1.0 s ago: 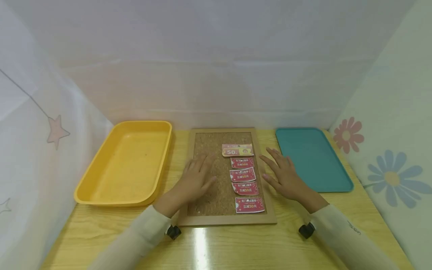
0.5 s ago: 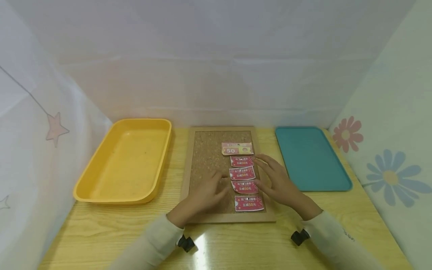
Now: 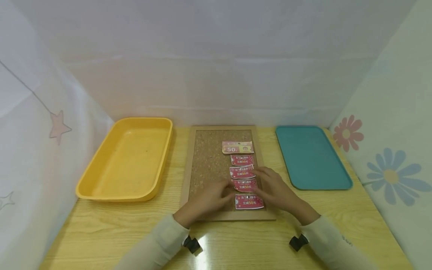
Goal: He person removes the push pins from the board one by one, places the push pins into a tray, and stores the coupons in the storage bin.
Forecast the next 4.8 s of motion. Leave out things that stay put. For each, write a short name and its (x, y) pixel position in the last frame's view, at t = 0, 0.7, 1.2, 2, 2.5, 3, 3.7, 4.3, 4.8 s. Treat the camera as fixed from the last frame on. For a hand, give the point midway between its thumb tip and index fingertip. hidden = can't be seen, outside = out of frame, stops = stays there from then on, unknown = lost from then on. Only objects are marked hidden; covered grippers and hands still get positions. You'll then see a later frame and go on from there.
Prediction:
right hand: (246, 180) (243, 191) (244, 194) stops

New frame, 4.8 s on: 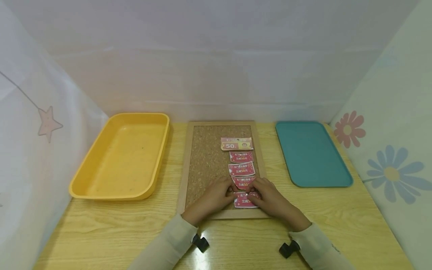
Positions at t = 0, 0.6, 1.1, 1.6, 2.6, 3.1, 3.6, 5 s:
pink coupon: (246, 200) (246, 200) (246, 200) (246, 200) (247, 200) (246, 200) (243, 200) (215, 180)
small metal push pin: (247, 194) (247, 194) (247, 194) (247, 193) (247, 194) (247, 193) (249, 193) (263, 188)
left hand: (231, 194) (232, 194) (231, 194) (232, 193) (231, 194) (229, 192) (227, 190) (196, 174)
right hand: (242, 195) (243, 194) (242, 194) (243, 194) (243, 196) (243, 195) (244, 192) (259, 187)

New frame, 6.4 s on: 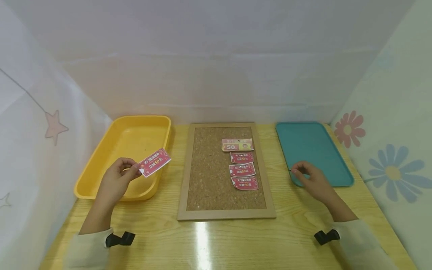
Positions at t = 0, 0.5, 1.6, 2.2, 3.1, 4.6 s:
pink coupon: (155, 163) (143, 163) (138, 165) (137, 168) (144, 174) (144, 174)
small metal push pin: (290, 171) (299, 166) (299, 172) (299, 173) (299, 178) (299, 178)
left hand: (133, 166) (121, 168) (117, 169) (117, 170) (116, 169) (189, 173)
right hand: (287, 171) (294, 167) (295, 172) (296, 173) (298, 174) (265, 171)

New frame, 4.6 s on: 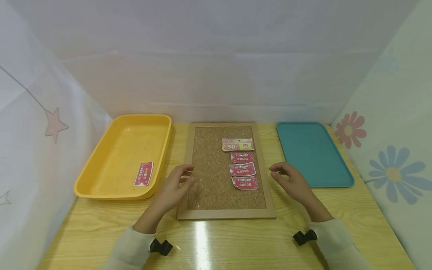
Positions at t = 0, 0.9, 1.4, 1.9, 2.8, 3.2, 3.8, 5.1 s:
left hand: (189, 172) (207, 172) (216, 170) (227, 170) (226, 178) stops
right hand: (266, 171) (254, 170) (251, 170) (248, 172) (241, 175) stops

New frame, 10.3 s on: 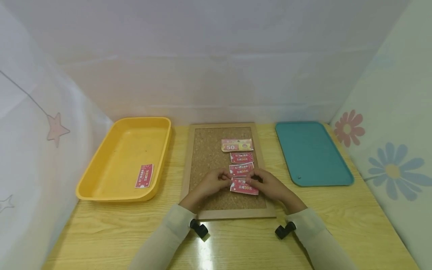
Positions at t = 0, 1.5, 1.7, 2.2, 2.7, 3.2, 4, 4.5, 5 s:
pink coupon: (244, 187) (210, 169) (200, 167) (166, 157) (141, 160) (139, 165) (139, 168) (141, 171) (140, 174)
small metal push pin: (246, 179) (277, 177) (286, 174) (302, 170) (306, 171) (304, 173) (303, 174) (302, 175) (301, 177)
left hand: (226, 181) (192, 166) (181, 164) (146, 157) (121, 161) (119, 166) (121, 168) (120, 168) (125, 158)
right hand: (242, 181) (274, 176) (283, 175) (298, 171) (302, 172) (299, 173) (299, 173) (299, 173) (294, 169)

